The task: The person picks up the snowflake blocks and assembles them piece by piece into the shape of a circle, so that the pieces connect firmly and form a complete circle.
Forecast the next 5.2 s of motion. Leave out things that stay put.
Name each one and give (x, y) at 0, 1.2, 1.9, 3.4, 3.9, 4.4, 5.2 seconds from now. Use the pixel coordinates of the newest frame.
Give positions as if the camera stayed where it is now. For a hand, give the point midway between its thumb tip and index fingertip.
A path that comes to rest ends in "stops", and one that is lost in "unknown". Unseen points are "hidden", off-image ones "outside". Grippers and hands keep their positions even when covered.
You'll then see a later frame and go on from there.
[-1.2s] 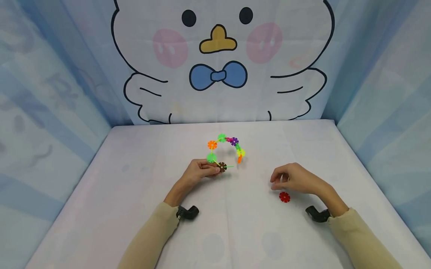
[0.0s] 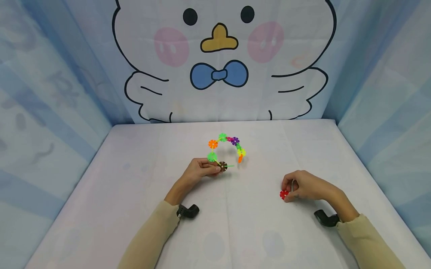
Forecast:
red snowflake block: (284, 194) (262, 174) (238, 165) (236, 167) (235, 168) (235, 168) (231, 167)
left hand: (221, 167) (221, 168) (221, 168) (221, 168) (221, 169) (221, 167) (231, 170)
right hand: (284, 196) (263, 172) (241, 165) (238, 165) (238, 166) (239, 167) (235, 165)

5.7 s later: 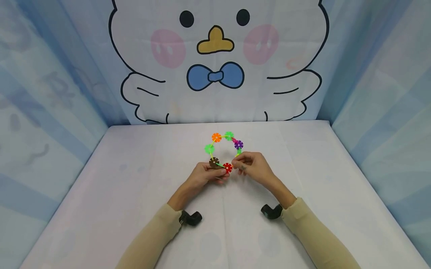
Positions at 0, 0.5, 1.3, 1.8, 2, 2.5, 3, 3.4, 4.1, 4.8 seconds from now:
multicolored snowflake block ring: (224, 151) (225, 152) (224, 153) (224, 153) (224, 153) (226, 152) (226, 151) (226, 151) (226, 153) (221, 162)
red snowflake block: (228, 168) (228, 168) (227, 168) (227, 168) (227, 167) (226, 167) (225, 166) (225, 167) (227, 166) (221, 176)
left hand: (228, 171) (228, 172) (228, 171) (228, 171) (227, 170) (227, 170) (225, 169) (225, 169) (220, 167) (211, 174)
right hand: (234, 163) (241, 157) (239, 159) (239, 160) (238, 161) (239, 162) (239, 163) (239, 164) (239, 162) (235, 171)

